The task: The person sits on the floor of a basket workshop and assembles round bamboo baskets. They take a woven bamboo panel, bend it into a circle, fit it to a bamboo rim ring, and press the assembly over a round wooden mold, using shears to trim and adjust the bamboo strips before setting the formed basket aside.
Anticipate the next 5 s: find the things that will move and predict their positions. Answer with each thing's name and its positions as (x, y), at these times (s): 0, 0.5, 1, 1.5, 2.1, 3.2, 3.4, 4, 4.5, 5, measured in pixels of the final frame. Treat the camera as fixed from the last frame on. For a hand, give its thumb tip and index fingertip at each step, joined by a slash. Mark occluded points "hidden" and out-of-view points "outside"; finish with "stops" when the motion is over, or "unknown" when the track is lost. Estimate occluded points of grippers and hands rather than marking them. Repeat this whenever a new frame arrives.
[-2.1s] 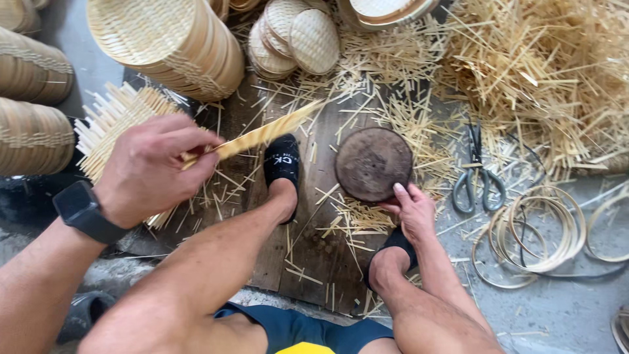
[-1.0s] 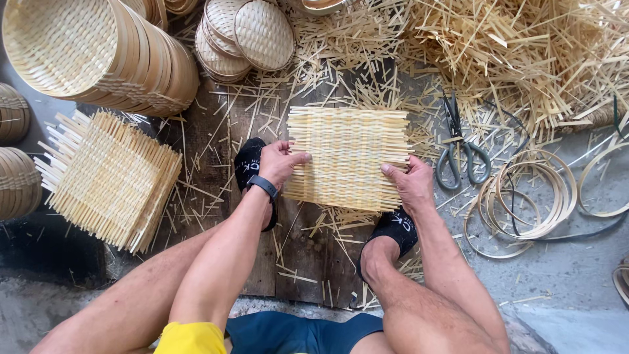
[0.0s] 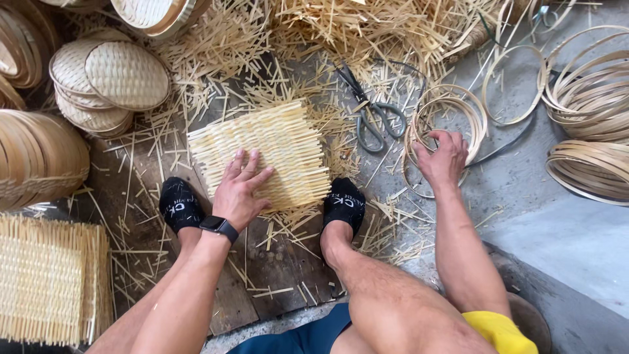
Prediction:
woven bamboo panel: (260, 157) (263, 160) (263, 160) (263, 160) (263, 160) (258, 155) (258, 155) (256, 153) (266, 142) (259, 159)
bamboo rim ring: (447, 128) (319, 148) (304, 179) (273, 154) (265, 152) (266, 154) (267, 154) (266, 155) (271, 153) (266, 156)
left hand: (269, 205)/(273, 168) (244, 111)/(265, 121) (232, 138)/(239, 158) (191, 136)/(214, 154) (216, 147)/(211, 142) (227, 158)/(221, 154) (227, 157)/(221, 152) (225, 157)/(220, 151) (250, 113)/(251, 108) (252, 110)/(253, 113)
right hand: (417, 146)/(432, 135) (392, 176)/(376, 172) (331, 109)/(350, 141) (319, 96)/(327, 127) (305, 131)/(306, 122) (303, 134)/(304, 127) (303, 134)/(305, 126) (299, 134)/(301, 124) (258, 194)/(240, 163) (259, 116)/(258, 108)

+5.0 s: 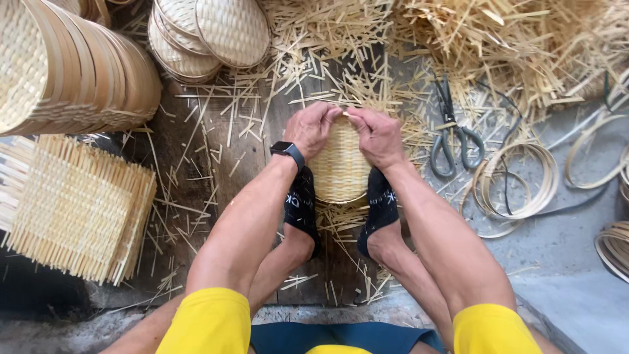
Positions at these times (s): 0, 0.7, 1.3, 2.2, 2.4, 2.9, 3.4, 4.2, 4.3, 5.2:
woven bamboo panel: (340, 162) (344, 175) (358, 157) (353, 163) (349, 166) (346, 175) (342, 177) (337, 171) stops
bamboo rim ring: (340, 157) (339, 157) (339, 161) (339, 164) (336, 163) (335, 164) stops
large metal shears: (450, 127) (450, 127) (449, 125) (403, 161) (403, 157) (400, 151) (396, 149) (390, 144) (387, 143) (388, 152)
left hand: (342, 106)/(338, 108) (354, 139)/(342, 118) (336, 195)/(324, 168) (362, 183)/(335, 137) (356, 183)/(336, 135) (344, 194)/(349, 140) (352, 183)/(333, 134) (327, 199)/(358, 156) (323, 198)/(361, 158) (348, 190)/(337, 140)
right hand: (349, 116)/(348, 106) (460, 102)/(463, 124) (438, 155)/(463, 135) (401, 177)/(425, 159) (414, 162)/(425, 155) (410, 156)/(421, 152) (403, 158)/(422, 150) (399, 157)/(419, 147) (397, 159)/(413, 145) (393, 170)/(413, 151)

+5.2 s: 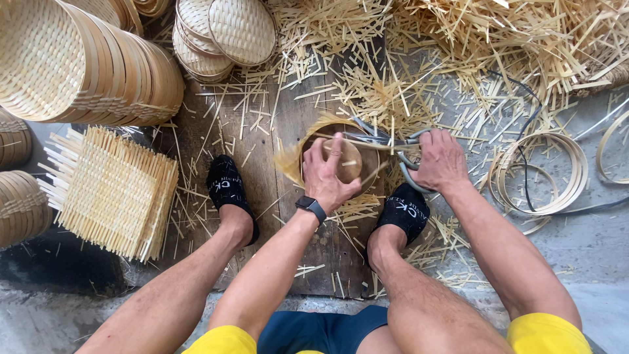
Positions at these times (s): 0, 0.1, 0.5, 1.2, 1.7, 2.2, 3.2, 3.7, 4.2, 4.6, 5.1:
bamboo rim ring: (339, 159) (341, 161) (338, 162) (338, 163) (335, 161) (337, 160) (339, 160) (349, 173) (347, 173) (346, 171) (347, 161)
round wooden mold: (339, 160) (341, 162) (338, 162) (339, 163) (336, 161) (338, 162) (339, 162) (350, 176) (348, 175) (347, 173) (349, 162)
large metal shears: (398, 145) (398, 145) (396, 152) (409, 152) (405, 146) (402, 143) (459, 121) stops
left hand: (357, 183)/(343, 131) (354, 187)/(349, 134) (364, 176)/(343, 131) (354, 185)/(358, 140) (360, 185)/(347, 131) (347, 194)/(366, 148) (362, 191)/(353, 138) (351, 135)/(344, 131) (320, 132)/(316, 130) (315, 159)/(309, 157) (329, 182)/(331, 180)
right hand: (405, 164)/(426, 144) (406, 160)/(424, 144) (403, 170)/(425, 151) (420, 155)/(431, 151) (417, 153)/(428, 144) (413, 150)/(428, 137) (439, 138)/(465, 146) (378, 165)/(382, 159) (378, 177)/(381, 174) (380, 173)/(383, 175) (375, 182)/(375, 183)

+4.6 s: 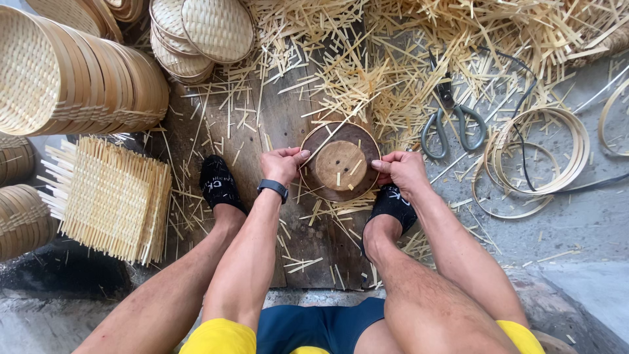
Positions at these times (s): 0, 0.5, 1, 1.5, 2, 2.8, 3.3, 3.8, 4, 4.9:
woven bamboo panel: hidden hidden (318, 145) (329, 136) (288, 131) outside outside stops
woven bamboo panel: hidden hidden hidden hidden hidden hidden (62, 186) (90, 184) (90, 185) (308, 133)
bamboo rim ring: (340, 161) (339, 152) (324, 148) (329, 136) (289, 132) outside outside stops
round wooden mold: (340, 163) (341, 152) (336, 154) (371, 149) (399, 152) (345, 127) (346, 125) (327, 119) (327, 119) hidden
left hand: (307, 151)/(301, 150) (323, 174)/(325, 172) (315, 161)/(312, 145) (299, 127)/(306, 124) (335, 154)/(315, 129) (39, 89)/(41, 79) (52, 88)/(31, 70) (149, 186)/(128, 184) (153, 189)/(139, 185) (330, 186)/(336, 168)
right hand: (373, 160)/(377, 162) (368, 170)/(369, 171) (349, 177)/(369, 128) (403, 140)/(366, 139) (426, 157)/(399, 142) (394, 125)/(378, 144) (379, 132)/(371, 147) (352, 153)/(349, 165) (357, 150)/(352, 161) (369, 133)/(369, 126)

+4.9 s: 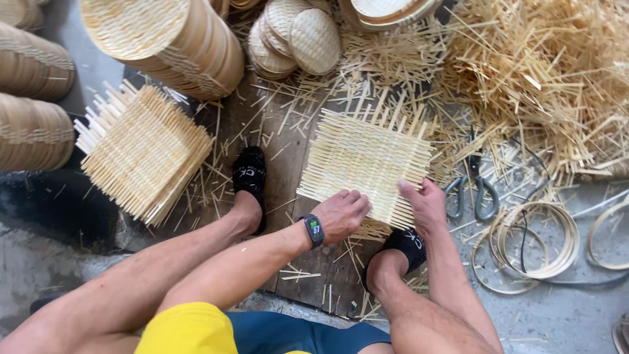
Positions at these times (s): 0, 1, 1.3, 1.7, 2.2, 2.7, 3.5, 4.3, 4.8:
woven bamboo panel: (366, 167) (370, 176) (372, 182) stops
bamboo rim ring: hidden hidden (538, 251) (544, 273) (599, 300) (467, 308) (422, 164) (395, 191) (369, 167)
left hand: (357, 218)/(368, 204) (323, 172)/(304, 151) (301, 159)/(276, 142) (286, 137)/(262, 121) (448, 249)/(456, 233) (448, 233)/(459, 228) (356, 118)/(379, 130) (355, 135)/(346, 153) (334, 142)/(331, 139)
right hand: (402, 185)/(402, 178) (436, 194)/(451, 190) (497, 252)/(507, 253) (525, 282)/(526, 279) (568, 321)/(563, 323) (480, 272)/(493, 259) (544, 147)/(488, 156) (478, 157)/(481, 195) (409, 175)/(415, 170)

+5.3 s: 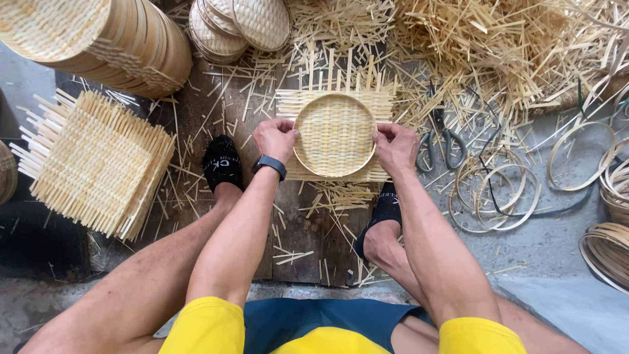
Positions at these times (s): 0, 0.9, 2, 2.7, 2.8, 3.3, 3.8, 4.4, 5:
woven bamboo panel: (334, 134) (334, 132) (344, 119) (337, 128) (336, 127) (345, 135) (346, 142) (351, 148) (346, 146)
bamboo rim ring: (334, 135) (336, 133) (340, 136) (337, 140) (336, 138) (339, 136) (333, 143) (337, 148) (337, 148)
round wooden mold: hidden hidden hidden hidden hidden (341, 133) (334, 142) (338, 148) (338, 148)
large metal shears: (439, 130) (439, 130) (439, 130) (439, 130) (439, 130) (439, 130) (434, 133) (426, 172) (390, 148)
left hand: (297, 128)/(294, 120) (300, 127)/(293, 120) (342, 91)/(340, 88) (340, 90)/(338, 92) (345, 98)/(338, 94) (334, 158)/(341, 152) (358, 161)/(336, 114) (346, 171)/(362, 131) (354, 169)/(349, 125)
right hand: (375, 133)/(377, 128) (373, 127)/(376, 123) (312, 169)/(312, 133) (349, 96)/(344, 96) (355, 89)/(347, 91) (487, 161)/(489, 157) (423, 163)/(447, 150) (412, 182)/(428, 190) (405, 155)/(415, 154)

